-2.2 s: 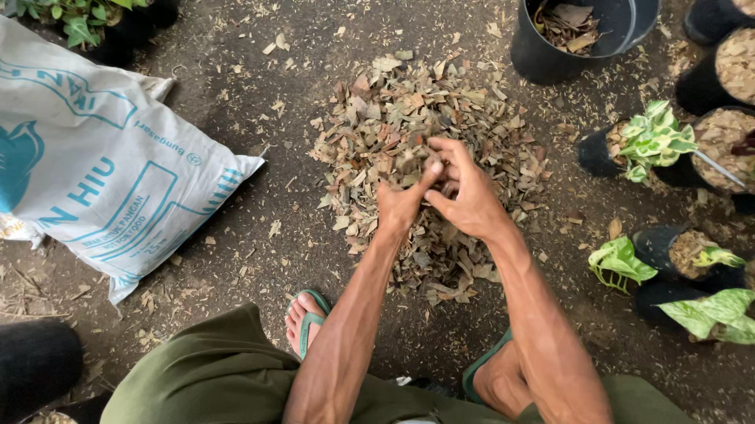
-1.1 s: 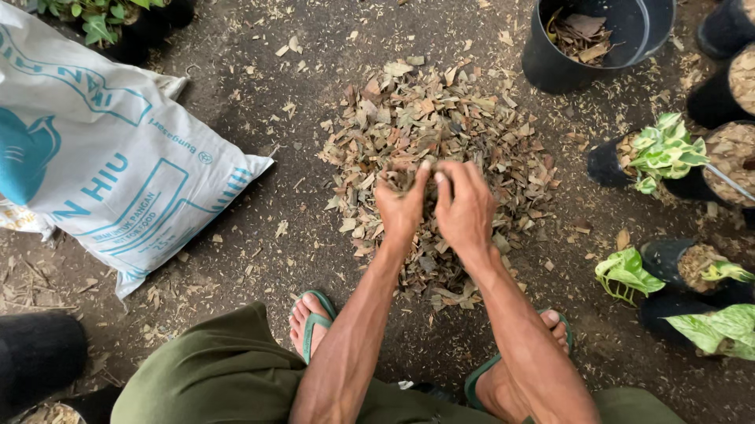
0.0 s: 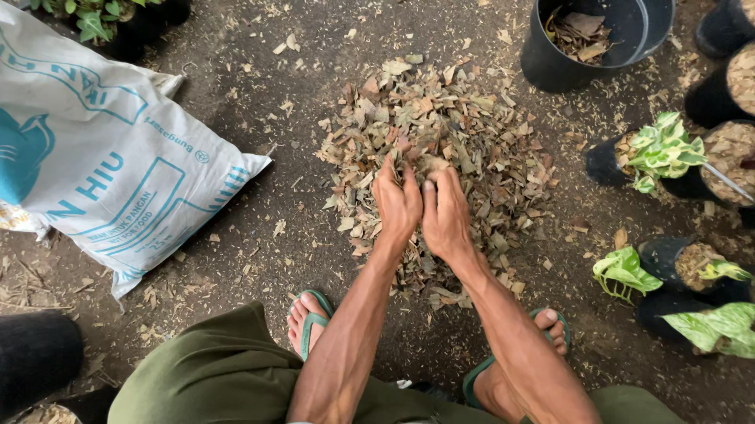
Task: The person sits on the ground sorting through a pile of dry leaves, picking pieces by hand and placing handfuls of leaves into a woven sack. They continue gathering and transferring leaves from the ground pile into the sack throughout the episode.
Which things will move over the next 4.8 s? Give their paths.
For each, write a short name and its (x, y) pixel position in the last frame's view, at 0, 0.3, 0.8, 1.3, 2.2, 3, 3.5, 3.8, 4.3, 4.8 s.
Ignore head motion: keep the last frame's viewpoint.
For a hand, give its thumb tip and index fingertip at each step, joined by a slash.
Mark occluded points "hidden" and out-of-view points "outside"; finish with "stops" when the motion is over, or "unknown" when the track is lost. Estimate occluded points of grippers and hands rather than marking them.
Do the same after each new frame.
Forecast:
left hand: (403, 162)/(406, 142) (419, 166)/(429, 147) (401, 166)/(415, 144) (406, 160)/(422, 145) (403, 162)/(421, 157) (413, 156)/(418, 164) (422, 154)/(393, 173) (421, 166)/(414, 179) (397, 166)/(418, 174) (406, 166)/(445, 166)
right hand: (428, 180)/(425, 180) (435, 179)/(431, 187) (456, 167)/(447, 169) (417, 184)/(426, 188) (434, 179)/(438, 155) (429, 180)/(437, 187) (450, 166)/(446, 163) (464, 173)/(460, 173) (578, 89)/(590, 75) (420, 193)/(426, 176)

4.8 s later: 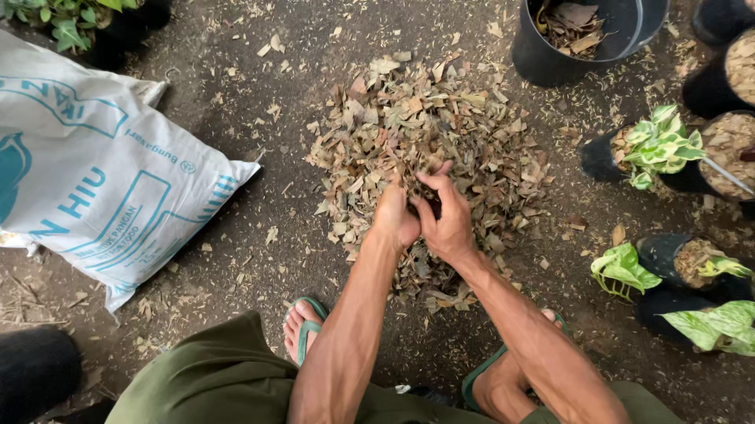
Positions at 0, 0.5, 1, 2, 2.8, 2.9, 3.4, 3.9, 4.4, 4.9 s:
left hand: (399, 166)/(438, 165) (422, 150)/(413, 151) (359, 250)/(334, 217) (443, 206)/(434, 171) (395, 183)/(378, 162) (391, 175)/(380, 153) (402, 185)/(405, 167) (392, 277)/(377, 231) (411, 209)/(406, 208) (431, 190)/(398, 184)
right hand: (413, 194)/(418, 177) (442, 182)/(436, 171) (529, 231)/(543, 228) (440, 181)/(453, 164) (490, 162)/(510, 144) (470, 156)/(483, 135) (455, 169)/(460, 143) (488, 233)/(505, 225) (426, 216)/(476, 189) (445, 206)/(459, 186)

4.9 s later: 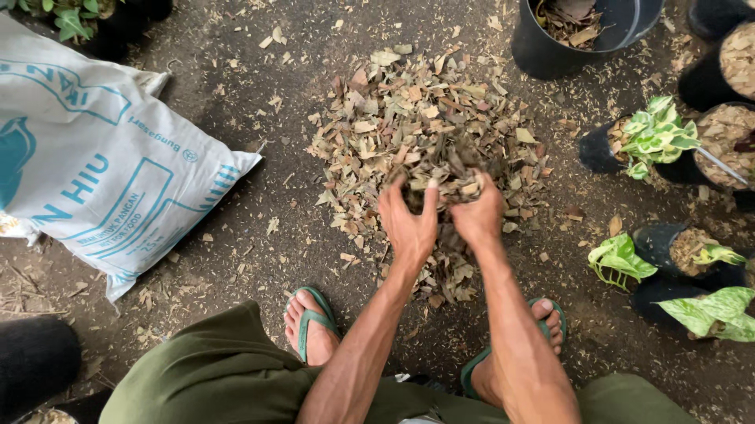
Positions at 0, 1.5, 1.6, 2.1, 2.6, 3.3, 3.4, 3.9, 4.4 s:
left hand: (431, 182)/(398, 177) (404, 175)/(418, 176) (403, 174)/(407, 176) (439, 173)/(426, 152) (450, 182)/(434, 170) (409, 164)/(412, 167) (410, 164)/(407, 163) (419, 163)/(420, 174) (396, 164)/(411, 160)
right hand: (444, 199)/(459, 179) (427, 186)/(437, 170) (428, 186)/(430, 164) (450, 190)/(463, 176) (438, 195)/(441, 152) (423, 184)/(423, 188) (424, 183)/(421, 190) (441, 175)/(441, 169) (419, 193)/(427, 159)

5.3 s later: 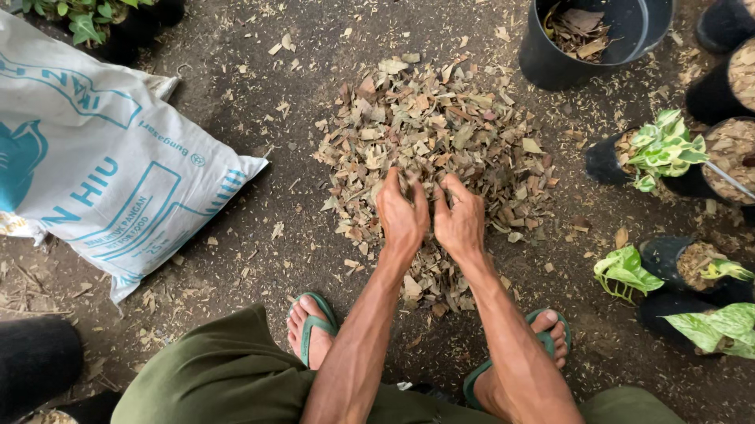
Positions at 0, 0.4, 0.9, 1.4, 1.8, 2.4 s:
left hand: (411, 176)/(412, 179) (419, 186)/(433, 198) (422, 184)/(418, 187) (420, 178)/(411, 196) (403, 177)/(422, 176) (397, 173)/(406, 185)
right hand: (438, 188)/(437, 195) (426, 197)/(425, 185) (435, 182)/(442, 178) (467, 171)/(461, 187) (464, 180)/(454, 176) (430, 184)/(432, 190)

